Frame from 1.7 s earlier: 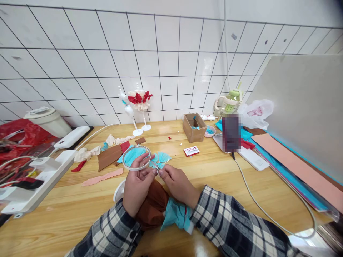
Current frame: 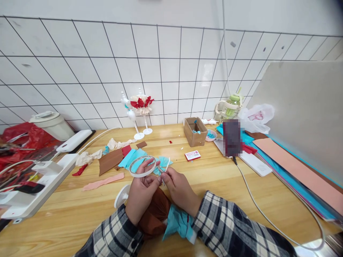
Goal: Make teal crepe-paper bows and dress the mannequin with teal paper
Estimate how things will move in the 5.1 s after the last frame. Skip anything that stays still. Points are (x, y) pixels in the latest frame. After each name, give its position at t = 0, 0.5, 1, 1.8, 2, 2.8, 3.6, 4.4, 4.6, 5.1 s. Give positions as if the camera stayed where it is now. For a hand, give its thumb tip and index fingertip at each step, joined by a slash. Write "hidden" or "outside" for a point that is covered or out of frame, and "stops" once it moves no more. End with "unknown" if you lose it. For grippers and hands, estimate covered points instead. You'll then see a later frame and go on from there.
white double-sided tape roll: (143, 166) (142, 166) (140, 165) (140, 168) (140, 168) (130, 162) (140, 164) (143, 169) stops
left hand: (164, 175)/(155, 159) (159, 172)/(153, 159) (152, 169)/(153, 164) (157, 171)/(149, 159) (156, 171)/(148, 159) (147, 166)/(137, 154) (158, 172)/(148, 157) (160, 173)/(152, 160) stops

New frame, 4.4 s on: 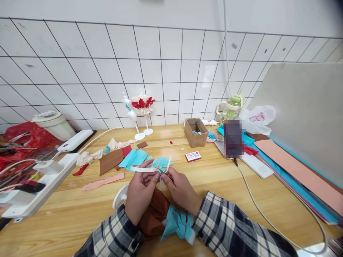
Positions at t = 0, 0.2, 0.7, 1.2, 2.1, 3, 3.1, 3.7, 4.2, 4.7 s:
white double-sided tape roll: (144, 169) (143, 169) (143, 169) (143, 169) (148, 168) (144, 170) (142, 170) (138, 161) stops
small black thread snips: (161, 171) (161, 173) (160, 174) (164, 176) (177, 174) (171, 177) (171, 177) (175, 171) (178, 166) (161, 174)
left hand: (160, 173)/(152, 160) (159, 173)/(151, 160) (160, 173)/(151, 159) (159, 174)/(151, 161) (160, 179)/(156, 164) (159, 173)/(155, 168) (158, 172)/(153, 168) (149, 167)/(144, 162) (153, 169)/(145, 159) (156, 171)/(145, 158)
right hand: (162, 176)/(162, 179) (162, 177)/(161, 180) (162, 177)/(161, 181) (162, 177)/(163, 180) (169, 172)/(166, 171) (163, 179)/(160, 178) (163, 180)/(160, 176) (168, 173)/(167, 165) (172, 168)/(174, 160) (166, 172)/(163, 183)

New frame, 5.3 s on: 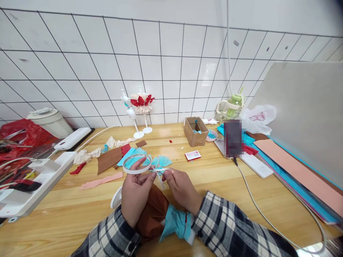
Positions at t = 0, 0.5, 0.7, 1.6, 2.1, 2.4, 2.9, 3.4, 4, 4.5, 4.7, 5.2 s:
white double-sided tape roll: (137, 163) (140, 164) (139, 164) (140, 164) (140, 165) (139, 163) (141, 167) (141, 168) (143, 169) (144, 161) (143, 161) (129, 143)
small black thread snips: (161, 173) (159, 172) (160, 171) (161, 172) (160, 172) (160, 172) (161, 170) (161, 171) (161, 171) (162, 171) (160, 172) (169, 166)
left hand: (158, 171)/(145, 157) (160, 172)/(144, 155) (159, 172)/(140, 155) (162, 175)/(147, 158) (162, 175)/(148, 157) (160, 174)/(147, 157) (159, 173)/(149, 165) (158, 172)/(153, 169) (158, 173)/(154, 170) (156, 172)/(154, 167) (148, 169)/(150, 164) (133, 155)/(133, 154)
right hand: (165, 173)/(163, 182) (162, 175)/(163, 181) (162, 176)/(162, 181) (162, 175)/(163, 182) (163, 174)/(165, 182) (163, 174)/(164, 182) (164, 173)/(164, 178) (163, 173)/(165, 180) (164, 173)/(166, 181) (164, 172)/(167, 181) (164, 174)/(163, 176) (168, 168)/(168, 169)

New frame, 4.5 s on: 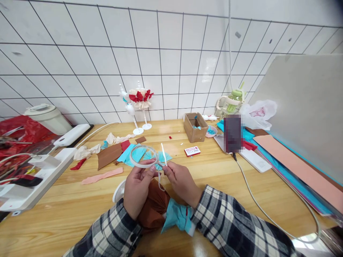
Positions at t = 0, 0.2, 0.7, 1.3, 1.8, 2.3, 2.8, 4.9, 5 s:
white double-sided tape roll: (144, 156) (143, 157) (128, 138) (137, 135) (143, 138) (148, 144) (151, 149) (131, 156) (130, 155)
small black thread snips: (161, 166) (160, 167) (168, 161) (163, 154) (155, 156) (162, 157) (163, 164) (195, 163) (194, 163)
left hand: (155, 167)/(154, 162) (147, 164)/(149, 160) (132, 150)/(132, 149) (139, 143)/(140, 146) (148, 149)/(146, 156) (155, 151)/(151, 161) (159, 157)/(156, 165) (138, 161)/(134, 154) (136, 154)/(131, 146)
right hand: (163, 168)/(166, 176) (163, 169)/(162, 171) (167, 163)/(167, 164) (166, 148)/(170, 164) (160, 148)/(167, 165) (168, 151)/(175, 170) (166, 158)/(175, 176) (194, 153)/(195, 169) (193, 153)/(193, 170)

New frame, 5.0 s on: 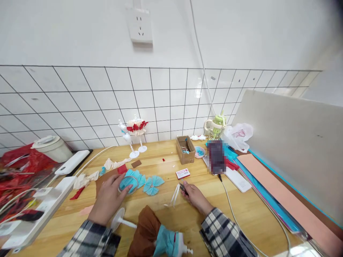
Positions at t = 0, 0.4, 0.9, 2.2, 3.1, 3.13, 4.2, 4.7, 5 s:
small black thread snips: (183, 189) (173, 194) (186, 191) (186, 194) stops
narrow white tape strip: hidden hidden hidden (183, 189) (189, 181) (187, 180) (192, 187) stops
narrow white tape strip: hidden hidden hidden (144, 201) (147, 203) (148, 203) (156, 205) (173, 196) (188, 174)
left hand: (133, 185)/(129, 176) (171, 200)/(172, 203) (157, 203)/(163, 193) (144, 197)/(149, 193) (148, 207)/(153, 206) (149, 207)/(154, 206) (147, 224)/(156, 203) (131, 198)/(127, 177) (117, 218)/(125, 202)
right hand: (182, 180)/(184, 195) (174, 185)/(175, 203) (187, 192)/(187, 187) (179, 180)/(179, 181) (185, 173)/(187, 172) (182, 177)/(183, 175) (157, 207)/(174, 174) (172, 191)/(176, 179) (184, 175)/(187, 169)

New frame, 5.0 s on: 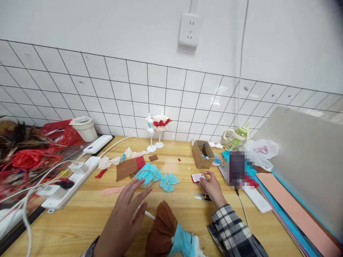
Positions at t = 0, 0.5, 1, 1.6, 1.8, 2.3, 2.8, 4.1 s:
narrow white tape strip: (204, 178) (201, 181) (206, 190) stops
left hand: (143, 203)/(152, 190) (145, 219)/(153, 206) (172, 200)/(177, 196) (174, 206)/(178, 206) (175, 213)/(179, 214) (182, 225)/(183, 236) (185, 226)/(185, 237) (177, 217)/(181, 223)
right hand: (201, 178)/(203, 173) (199, 177)/(205, 176) (186, 214)/(177, 189) (184, 224)/(175, 199) (187, 216)/(178, 206) (189, 218)/(183, 215) (188, 220)/(184, 215) (182, 219)/(176, 214)

